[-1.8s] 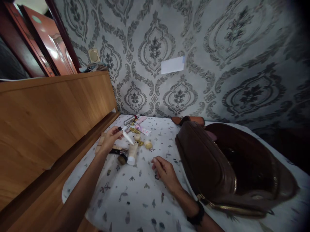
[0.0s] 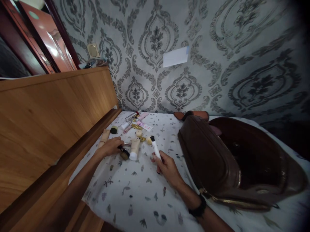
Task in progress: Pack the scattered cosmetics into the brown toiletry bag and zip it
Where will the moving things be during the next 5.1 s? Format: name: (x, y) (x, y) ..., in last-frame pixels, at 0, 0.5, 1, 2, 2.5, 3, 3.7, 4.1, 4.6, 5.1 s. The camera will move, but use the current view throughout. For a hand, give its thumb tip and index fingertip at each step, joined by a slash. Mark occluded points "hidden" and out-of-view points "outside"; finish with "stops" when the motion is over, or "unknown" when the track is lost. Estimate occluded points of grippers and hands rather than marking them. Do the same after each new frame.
white cosmetic tube with black cap: (156, 148) (157, 150) (156, 150) (161, 157) (161, 157) (157, 150) (153, 141) (153, 140) (153, 141) (162, 155)
black makeup brush with silver ferrule: (123, 150) (147, 129) hidden (275, 126) (263, 126) (259, 134) (250, 138) (246, 139) (242, 137) (239, 136)
left hand: (120, 150)/(122, 149) (128, 123)/(126, 122) (201, 102)/(188, 93) (246, 122)/(247, 115) (245, 118)/(242, 115) (245, 123)/(246, 119) (245, 131)/(244, 126) (244, 129)/(247, 127) (240, 128)/(245, 128) (227, 118)/(234, 118)

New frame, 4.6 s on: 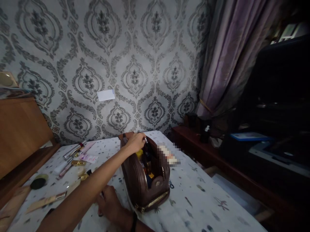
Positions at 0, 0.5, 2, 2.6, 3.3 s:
white cosmetic tube with black cap: (90, 174) (99, 187) (91, 178) (92, 178) (94, 176)
left hand: (144, 141)/(146, 140) (133, 137)/(138, 136) (82, 171)/(83, 171) (81, 173)/(83, 169) (84, 171)/(84, 169)
right hand: (92, 195)/(92, 200) (93, 188)/(96, 195) (101, 175)/(96, 187) (103, 174)/(99, 184) (105, 172)/(102, 180)

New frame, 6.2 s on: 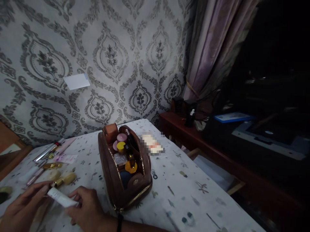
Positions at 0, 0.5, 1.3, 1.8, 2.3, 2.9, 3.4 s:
white cosmetic tube with black cap: (62, 197) (55, 189) (115, 136) (126, 137) (132, 143) (133, 144) (135, 146)
right hand: (63, 216)/(64, 199) (62, 215)/(65, 207) (64, 211)/(64, 208) (66, 211)/(65, 210) (64, 212)/(67, 212) (66, 216)/(71, 216) (65, 214)/(70, 216)

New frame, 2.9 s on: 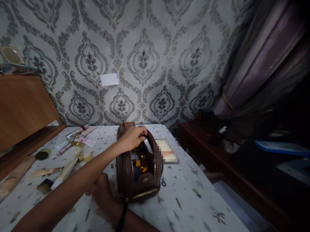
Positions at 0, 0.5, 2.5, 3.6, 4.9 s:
white cosmetic tube with black cap: (148, 145) (150, 147) (152, 150) stops
left hand: (144, 138)/(147, 137) (148, 142)/(150, 139) (146, 139)/(150, 138) (80, 166)/(82, 166) (56, 164)/(62, 163)

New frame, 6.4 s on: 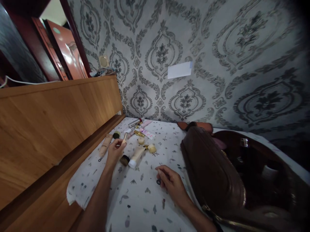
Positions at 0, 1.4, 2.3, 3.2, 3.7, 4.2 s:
slim beige-handled makeup brush: (124, 141) (150, 162) (149, 160) (171, 138) (246, 139) (259, 153)
left hand: (126, 144)/(125, 144) (145, 151)/(143, 155) (142, 150)/(142, 147) (162, 128)/(157, 123) (243, 127)/(227, 121) (259, 142)/(255, 139)

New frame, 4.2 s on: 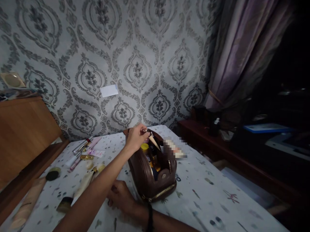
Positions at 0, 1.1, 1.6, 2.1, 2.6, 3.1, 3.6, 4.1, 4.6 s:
slim beige-handled makeup brush: (153, 140) (157, 147) stops
left hand: (149, 133)/(147, 132) (155, 140)/(154, 138) (135, 138)/(137, 137) (114, 170)/(117, 173) (110, 170)/(116, 177) (93, 171)/(97, 168) (91, 170)/(94, 167) (91, 163)/(96, 160) (99, 168)/(100, 164)

